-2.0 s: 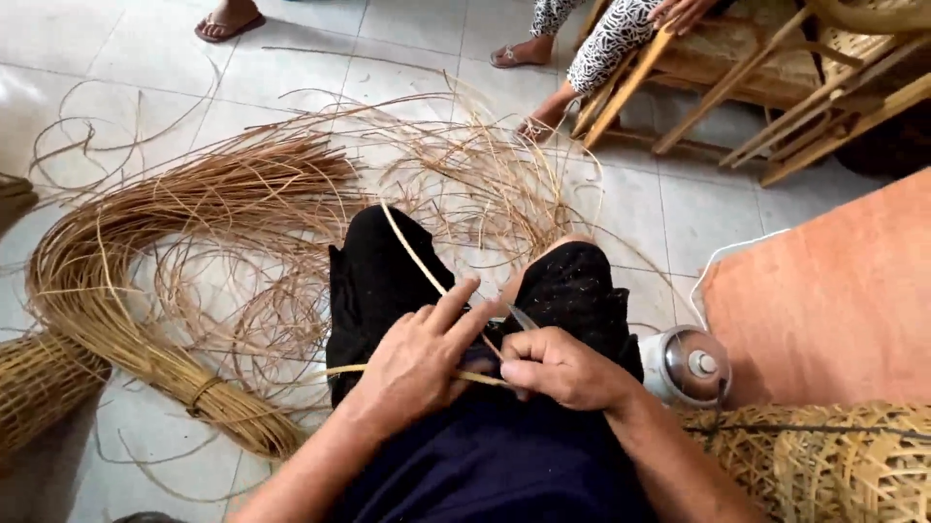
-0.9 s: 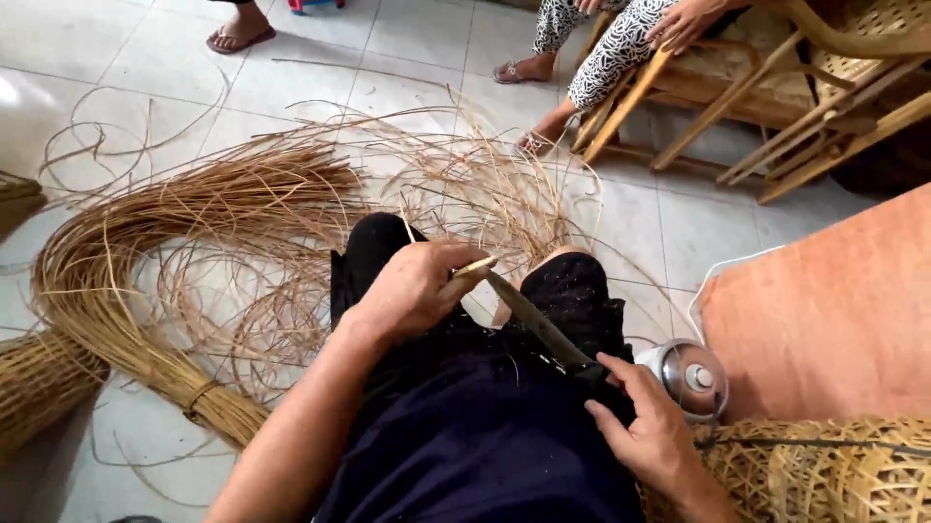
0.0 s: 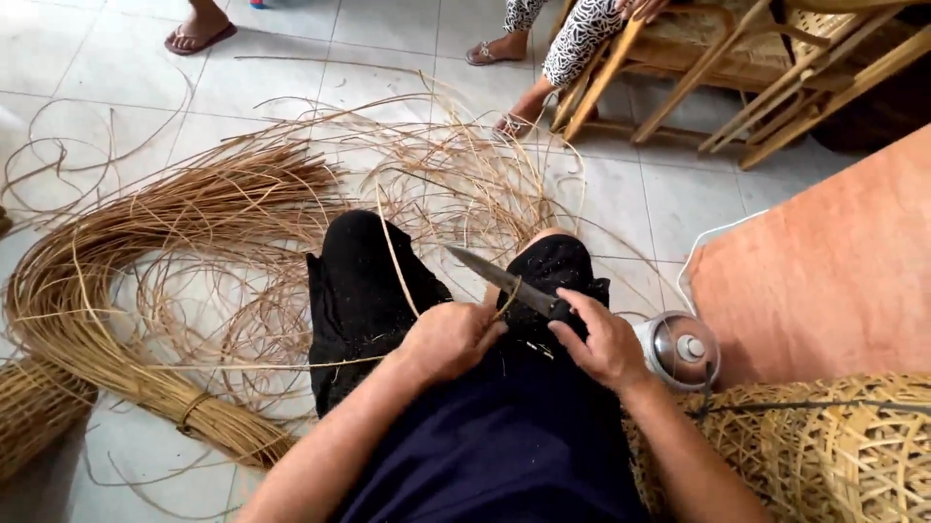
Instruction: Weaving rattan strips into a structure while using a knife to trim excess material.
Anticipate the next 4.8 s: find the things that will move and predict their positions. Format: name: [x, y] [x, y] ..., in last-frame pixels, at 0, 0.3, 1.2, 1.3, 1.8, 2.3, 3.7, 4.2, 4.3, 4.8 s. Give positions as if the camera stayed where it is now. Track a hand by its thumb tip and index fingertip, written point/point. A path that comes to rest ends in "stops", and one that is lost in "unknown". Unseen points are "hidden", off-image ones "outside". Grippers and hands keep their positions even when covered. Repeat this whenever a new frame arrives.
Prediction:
knife with black handle: [529, 296] [537, 292] [554, 332] [556, 337] [568, 362] stops
long yellow rattan strip: [364, 360] [337, 361] [372, 370] [366, 369] [246, 391] [122, 379] [257, 322] [165, 318] [149, 317] [328, 359]
thin pale rattan strip: [394, 261] [381, 267] [451, 294] [458, 271] [439, 224] [466, 225] [424, 302] [396, 273] [384, 249] [464, 340]
left hand: [501, 329]/[482, 333] [454, 363]/[444, 365] [494, 428]/[508, 412] [485, 428]/[496, 416] [238, 414]/[241, 401] [121, 396]/[118, 396] [252, 320]/[263, 314] unknown
right hand: [556, 327]/[561, 290] [559, 326]/[561, 294] [478, 285]/[450, 275] [471, 242]/[443, 234] [611, 100]/[591, 91] [666, 149]/[643, 146] [562, 286]/[539, 298] [667, 296]/[649, 300] [703, 265]/[677, 268] [684, 131]/[651, 108]

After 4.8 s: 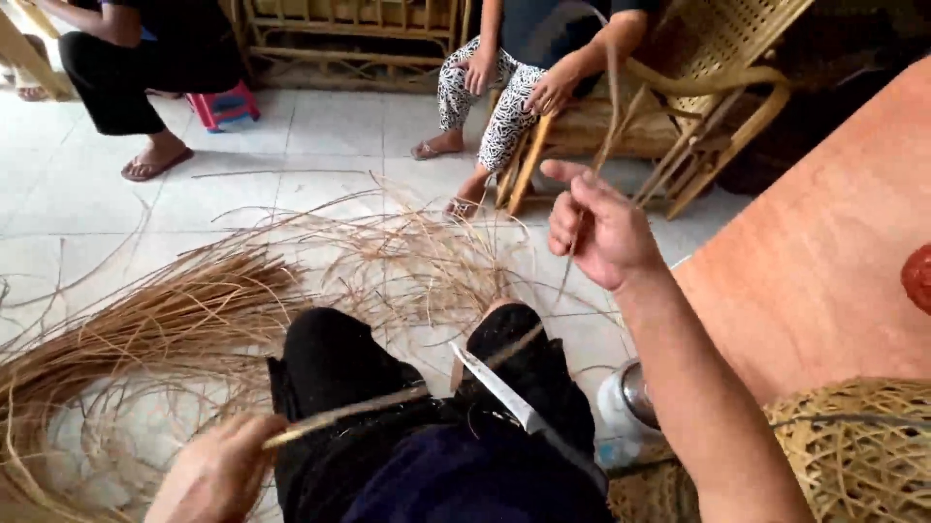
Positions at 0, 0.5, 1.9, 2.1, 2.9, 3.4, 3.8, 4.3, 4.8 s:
long yellow rattan strip: [291, 433] [249, 391] [141, 520] outside [301, 376] [230, 377] [243, 407] [299, 422] [324, 442]
thin pale rattan strip: [422, 392] [328, 316] [402, 358] [390, 353] [438, 328] [393, 294] hidden hidden hidden
left hand: [275, 450]/[283, 433] [226, 418]/[225, 398] [269, 429]/[282, 420] [226, 436]/[227, 434] [394, 345]/[401, 341] [232, 373]/[246, 349] [287, 374]/[242, 353] [431, 385]/[403, 336] [449, 426]/[438, 352]
right hand: [579, 184]/[550, 168] [548, 224]/[528, 202] [508, 214]/[496, 211] [513, 228]/[505, 221] [463, 323]/[482, 323] [588, 269]/[585, 286] [596, 344]/[586, 363] [583, 331]/[578, 323] [449, 432]/[434, 411]

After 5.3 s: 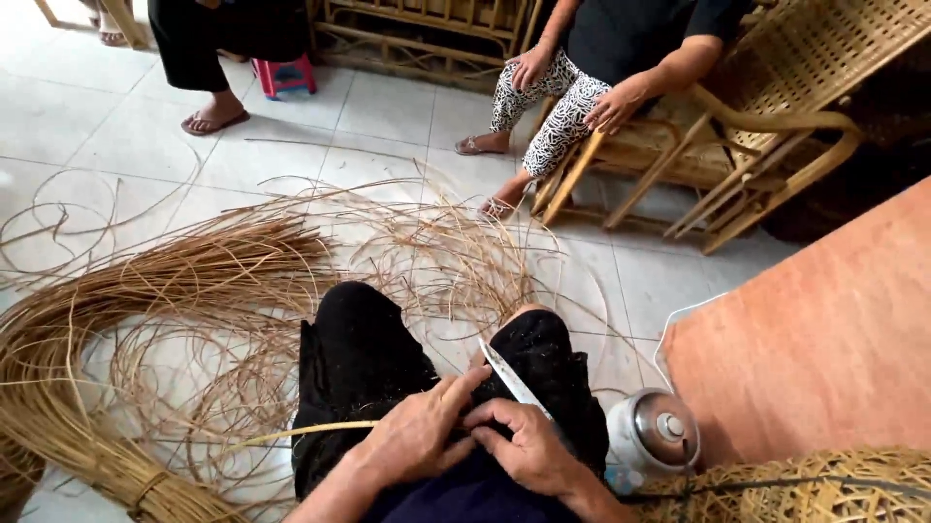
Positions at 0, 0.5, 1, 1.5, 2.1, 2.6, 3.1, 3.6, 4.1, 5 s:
long yellow rattan strip: [337, 426] [412, 378] [427, 375] [428, 381] [319, 381] [346, 328] outside stops
tied bundle of rattan strips: [36, 341] [36, 341] [36, 341] [36, 341] [36, 341] [36, 341] [36, 341] [36, 341] outside outside
left hand: [469, 441]/[481, 366] [398, 396]/[397, 374] [415, 383]/[411, 387] [418, 388]/[412, 386] [422, 385]/[418, 382] [274, 338]/[257, 344] [154, 421]/[134, 404] [125, 515]/outside [69, 475]/[82, 502] [48, 441]/[82, 440]
right hand: [478, 436]/[467, 427] [582, 358]/[582, 345] [594, 340]/[586, 332] [597, 341]/[616, 305] [594, 394]/[580, 382] [680, 343]/[673, 334] [586, 276]/[591, 256] [377, 287]/[376, 257] [360, 312]/[356, 282] [207, 415]/[196, 360]

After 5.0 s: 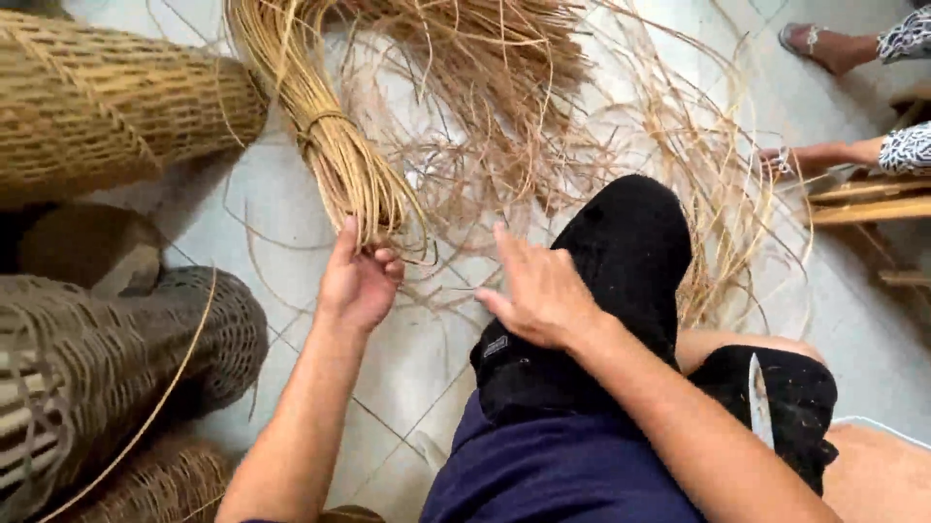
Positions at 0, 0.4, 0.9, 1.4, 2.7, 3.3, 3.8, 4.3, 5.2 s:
long tan rattan strip: hidden hidden [460, 330] [520, 433] hidden hidden hidden outside [823, 502]
tied bundle of rattan strips: [276, 36] [297, 45] [322, 90] [323, 112] [264, 67] [398, 143] stops
left hand: [344, 215]/[367, 232] [348, 220]/[375, 236] [394, 271]/[404, 282] [449, 278]/[486, 269] [237, 252]/[242, 251] [476, 348]/[472, 289] [453, 330]/[453, 261] outside [600, 397]/[577, 384]
right hand: [486, 295]/[500, 226] [477, 298]/[491, 243] [517, 362]/[520, 364] [530, 458]/[551, 454] unknown

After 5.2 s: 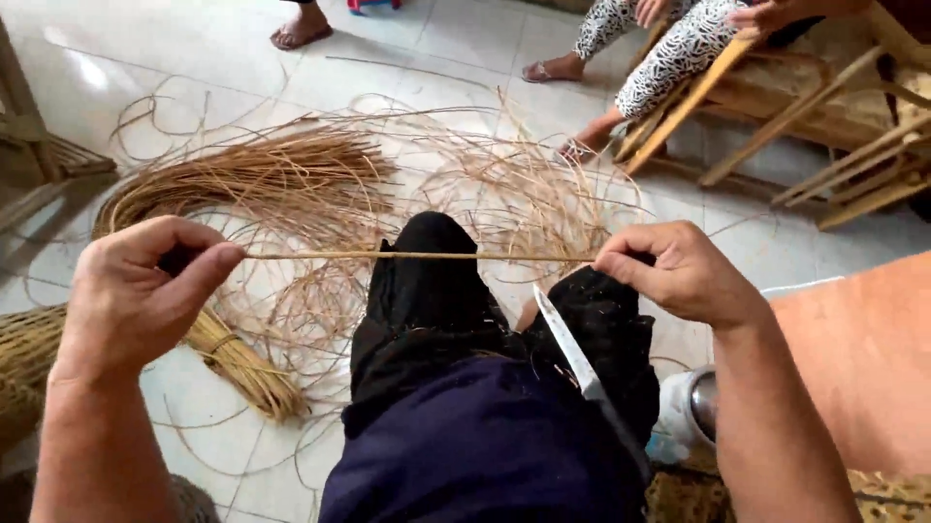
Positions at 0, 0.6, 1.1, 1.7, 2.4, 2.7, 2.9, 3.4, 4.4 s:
long tan rattan strip: [422, 256] [416, 260] [488, 285] [581, 288] [533, 255] [522, 242] [513, 252] [517, 294] [553, 257]
left hand: [235, 254]/[226, 257] [240, 242]/[229, 243] [388, 301]/[317, 249] [469, 369]/[470, 348] [495, 360]/[487, 355] [498, 314]/[486, 311] [502, 336]/[499, 333] [463, 304]/[472, 292] unknown
right hand: [607, 267]/[603, 276] [583, 287]/[606, 305] [591, 300]/[603, 317] [610, 319]/[611, 338] [599, 318]/[592, 334] [597, 318]/[587, 328] [591, 327]/[582, 323] [593, 320]/[588, 306] [636, 258]/[625, 253]

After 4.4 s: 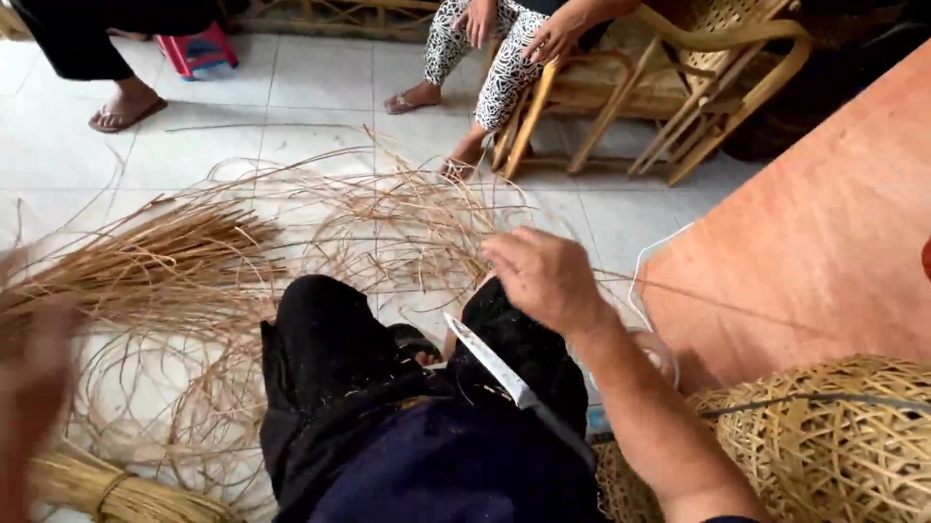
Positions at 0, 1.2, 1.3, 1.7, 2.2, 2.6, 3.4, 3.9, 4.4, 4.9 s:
knife with black handle: [521, 394] [521, 394] [521, 394] [521, 394] [521, 394] [513, 373] [483, 308] [434, 313] [428, 307] [444, 310]
long tan rattan strip: [422, 276] [358, 316] [403, 325] [408, 327] [310, 365] [302, 365] [296, 365] [292, 380] [289, 395] [305, 382]
right hand: [496, 253]/[486, 252] [490, 295]/[486, 289] [454, 315]/[459, 313] [466, 318]/[466, 323] [469, 332]/[467, 343] [524, 383]/[520, 358] [492, 358]/[469, 317] [463, 372]/[449, 304] [466, 374]/[444, 311] [469, 370]/[463, 296]

